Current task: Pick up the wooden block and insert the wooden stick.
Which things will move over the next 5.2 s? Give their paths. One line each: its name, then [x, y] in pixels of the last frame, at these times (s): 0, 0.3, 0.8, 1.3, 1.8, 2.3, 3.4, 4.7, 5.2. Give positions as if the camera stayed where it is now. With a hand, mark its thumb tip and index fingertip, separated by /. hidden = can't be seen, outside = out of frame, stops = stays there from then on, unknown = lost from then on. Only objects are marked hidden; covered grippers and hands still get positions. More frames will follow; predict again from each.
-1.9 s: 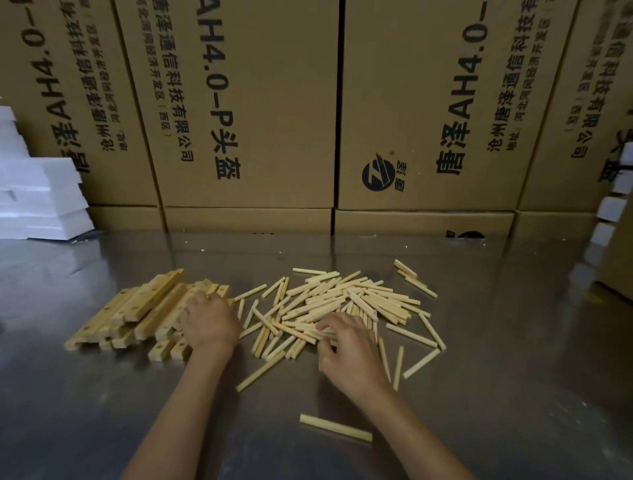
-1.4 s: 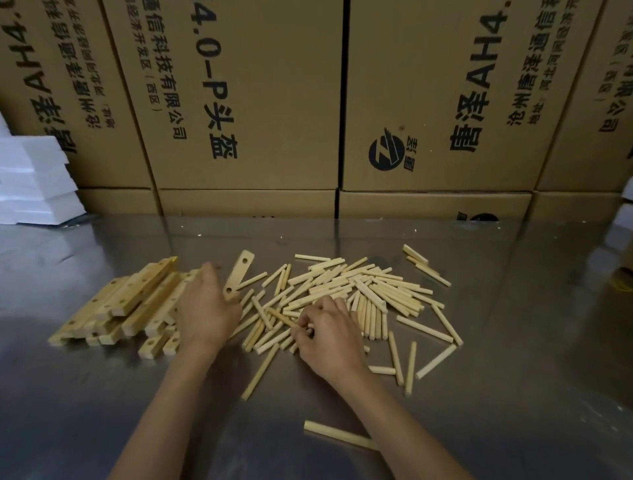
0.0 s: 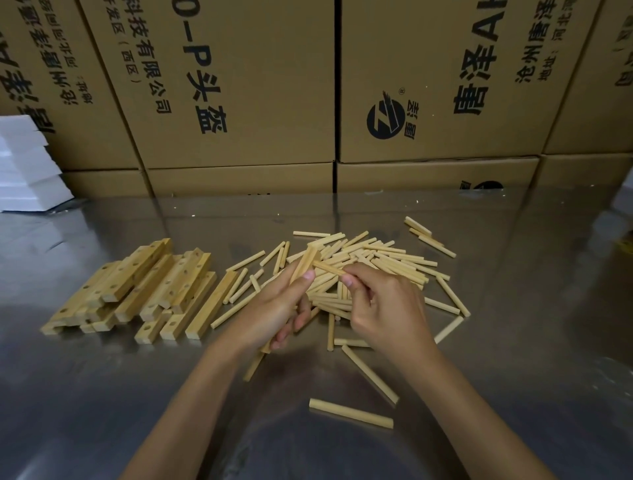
wooden block with three holes: [294, 285] [295, 287] [297, 287] [268, 292] [291, 299] [292, 299] [262, 291] [429, 247] [480, 276]
thin wooden stick: [333, 270] [334, 273] [337, 271] [306, 247] [338, 262] [328, 246] [285, 237] [424, 196] [473, 232]
thin wooden stick: hidden hidden hidden [331, 301] [318, 297] [322, 280] [289, 268] [439, 219] [486, 246]
thin wooden stick: hidden hidden hidden hidden hidden hidden [290, 312] [459, 241] [502, 266]
left hand: [312, 266]/[321, 257] [313, 271]/[322, 259] [317, 271]/[326, 262] [272, 259]/[295, 274] [295, 259]/[319, 287] [293, 264]/[322, 283] [256, 258]/[288, 268] [290, 263]/[295, 255] [255, 277]/[255, 263]
right hand: [348, 278]/[339, 279] [349, 281]/[336, 285] [345, 271]/[334, 274] [335, 304]/[333, 303] [322, 297]/[309, 288] [316, 289]/[332, 273] [311, 307]/[301, 306] [435, 270]/[441, 273] [481, 293]/[497, 301]

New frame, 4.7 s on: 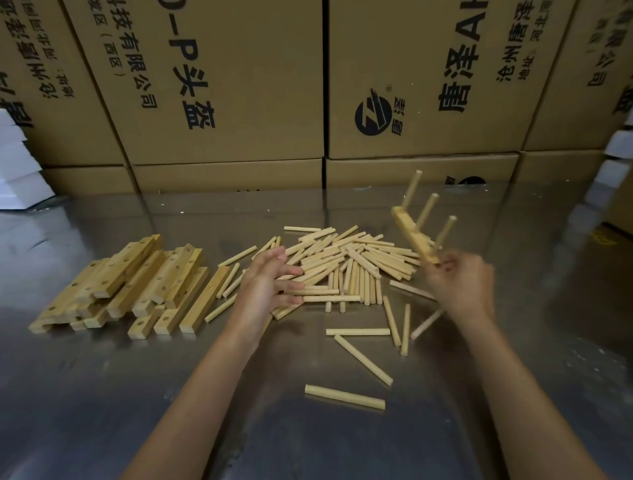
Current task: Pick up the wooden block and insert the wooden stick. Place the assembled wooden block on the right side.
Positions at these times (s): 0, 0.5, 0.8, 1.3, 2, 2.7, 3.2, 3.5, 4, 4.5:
wooden block with three holes: [416, 238] [464, 265] stops
wooden block with three holes: [206, 299] [206, 299] [224, 277] [222, 258] [286, 296] [307, 293] [278, 291] [303, 308] [305, 304] [316, 304]
thin wooden stick: [411, 189] [457, 223] stops
thin wooden stick: [426, 211] [469, 237] stops
thin wooden stick: [445, 232] [484, 255] stops
thin wooden stick: hidden hidden hidden hidden [328, 270] [342, 272] [354, 253] [366, 246] [353, 267] [357, 264]
left hand: [283, 255]/[288, 248] [249, 270]/[248, 257] [211, 286]/[205, 287] [224, 257]/[218, 232] [297, 263]/[317, 256] [306, 267]/[324, 254] [281, 261]/[294, 249] [315, 277]/[338, 270] [313, 274]/[333, 267] [314, 273]/[332, 262]
right hand: [422, 261]/[428, 264] [465, 282]/[481, 289] [461, 279]/[482, 289] [343, 291]/[338, 281] [332, 275]/[321, 263] [336, 273]/[328, 266] [358, 255]/[348, 274] [348, 251]/[351, 250] [336, 268]/[341, 271] [342, 264]/[345, 268]

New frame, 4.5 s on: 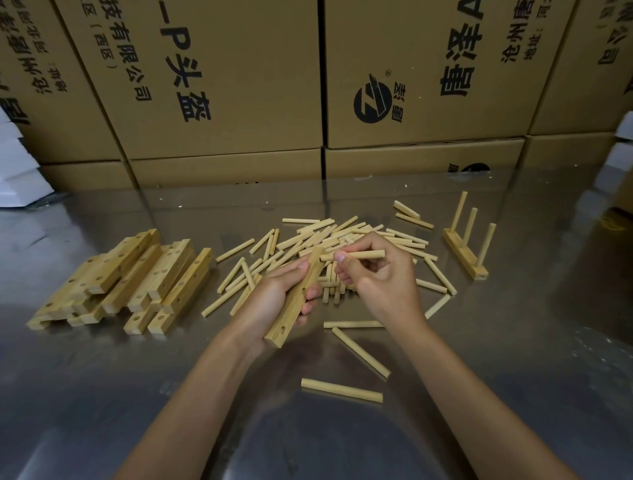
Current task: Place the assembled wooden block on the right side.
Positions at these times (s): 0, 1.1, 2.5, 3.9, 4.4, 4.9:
wooden block with three holes: [295, 298] [274, 290] [285, 292] [250, 279] [254, 273] [254, 275]
thin wooden stick: [353, 255] [313, 247] [327, 254] [272, 225] [281, 220] [276, 220]
thin wooden stick: [354, 324] [347, 317] [316, 286] [273, 248] [285, 251] [282, 250]
left hand: [310, 265]/[329, 253] [280, 261]/[292, 255] [289, 260]/[302, 258] [250, 251]/[268, 256] [252, 244]/[268, 249] [249, 245]/[266, 245]
right hand: [338, 255]/[341, 259] [350, 317]/[348, 317] [317, 285]/[302, 280] [283, 296]/[284, 293] [281, 292]/[285, 295] [275, 289]/[279, 291]

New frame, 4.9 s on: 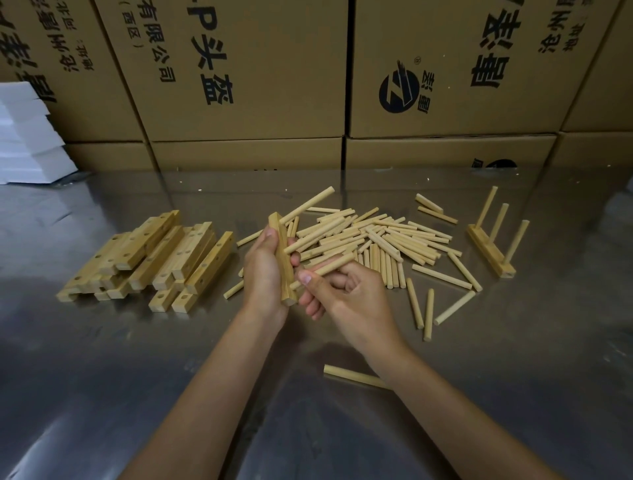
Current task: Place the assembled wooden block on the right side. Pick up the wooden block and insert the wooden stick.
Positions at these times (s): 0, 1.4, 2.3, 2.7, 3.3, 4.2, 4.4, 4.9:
wooden block with three holes: [283, 259] [473, 252] stops
wooden block with three holes: [211, 262] [221, 248] [281, 262] [296, 273] [296, 270] [304, 270] [309, 274] [299, 269]
thin wooden stick: [307, 205] [468, 208] stops
thin wooden stick: [314, 235] [483, 222] stops
thin wooden stick: [322, 270] [496, 242] stops
thin wooden stick: hidden hidden [338, 236] [350, 245] [344, 235] [350, 233] [355, 237] [330, 217]
thin wooden stick: [389, 341] [389, 341] [389, 341] [389, 341] [389, 341] [341, 267] [340, 272] [334, 248]
left hand: [274, 230]/[291, 230] [236, 261]/[221, 244] [294, 233]/[299, 212] [320, 245]/[326, 218] [316, 241]/[318, 219] [309, 235]/[318, 217] [313, 238]/[324, 220] [297, 239]/[308, 228]
right hand: [302, 275]/[305, 277] [474, 262]/[489, 276] [356, 253]/[341, 238] [359, 250]/[348, 241] [346, 243]/[368, 220] [337, 266]/[326, 262] [337, 270]/[329, 272] [331, 274]/[344, 266]

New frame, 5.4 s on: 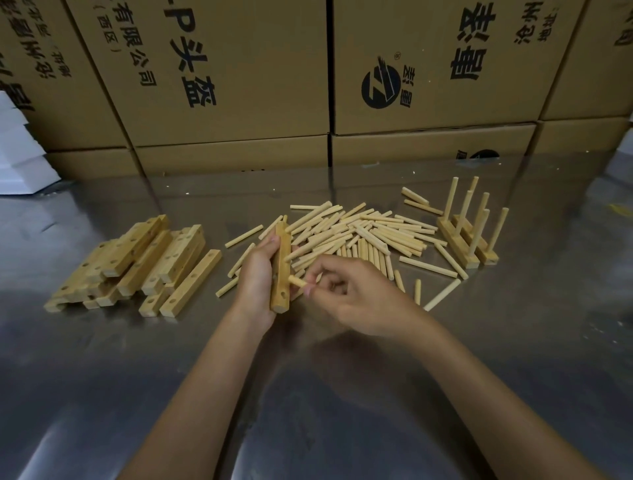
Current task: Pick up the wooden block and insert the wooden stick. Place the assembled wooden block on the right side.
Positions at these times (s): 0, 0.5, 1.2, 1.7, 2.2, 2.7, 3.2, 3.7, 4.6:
wooden block with three holes: [281, 267] [286, 270] [287, 253] [447, 234] [461, 226] [450, 241] [447, 246] stops
wooden block with three holes: [191, 282] [191, 282] [191, 282] [191, 282] [191, 282] [191, 282] [191, 282] [204, 272] [332, 241]
thin wooden stick: [309, 216] [317, 226] [306, 203] [440, 190] [464, 179] [449, 197] [439, 205] stops
thin wooden stick: [314, 244] [318, 256] [319, 232] [457, 211] [476, 208] [462, 215] [452, 218] stops
thin wooden stick: [315, 289] [315, 295] [333, 271] [473, 237] [491, 237] [472, 239] [467, 236] stops
thin wooden stick: [442, 294] [442, 294] [442, 294] [442, 294] [442, 294] [442, 294] [437, 303] [417, 284] [374, 243]
left hand: [279, 238]/[292, 227] [282, 240]/[291, 229] [274, 227]/[277, 209] [318, 245]/[318, 226] [452, 241]/[436, 213] [414, 242]/[416, 231] [350, 239]/[355, 218] [217, 273]/[205, 276] [341, 239]/[342, 209]
right hand: [305, 291]/[307, 293] [301, 301]/[296, 300] [295, 294]/[295, 283] [448, 263]/[462, 268] [466, 260]/[476, 265] [450, 266]/[460, 275] [442, 275]/[463, 294] [388, 238]/[387, 250] [367, 243]/[358, 229]

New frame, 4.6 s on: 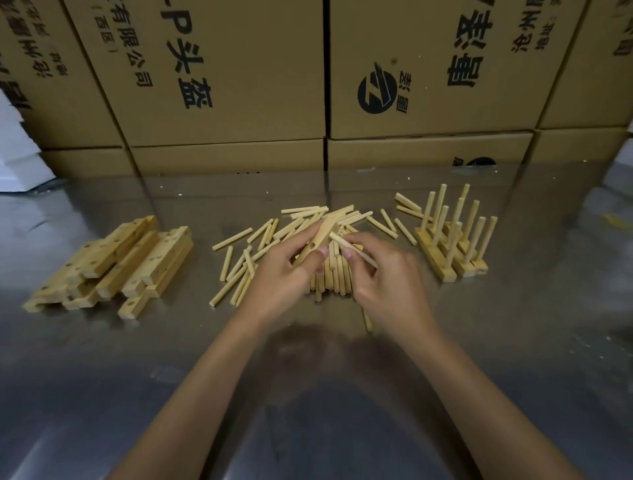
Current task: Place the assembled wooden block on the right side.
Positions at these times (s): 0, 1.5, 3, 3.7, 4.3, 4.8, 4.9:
wooden block with three holes: [313, 247] [285, 271] [275, 272] [274, 273] [285, 266] [282, 271] [282, 271]
thin wooden stick: [353, 250] [334, 235] [311, 230] [312, 230] [330, 230] stops
thin wooden stick: hidden [317, 276] [310, 258] [310, 260] [324, 267] [319, 264] [320, 264]
thin wooden stick: hidden hidden [317, 288] [304, 299] [314, 306] stops
left hand: [324, 245]/[326, 215] [295, 241]/[303, 241] [275, 242]/[281, 238] [274, 242]/[281, 237] [287, 233]/[290, 218] [282, 239]/[289, 229] [284, 240]/[290, 232]
right hand: [350, 249]/[341, 235] [322, 280]/[307, 272] [316, 288]/[314, 293] [298, 300]/[285, 293] [293, 295]/[294, 305] [292, 304]/[300, 306] [293, 304]/[300, 306]

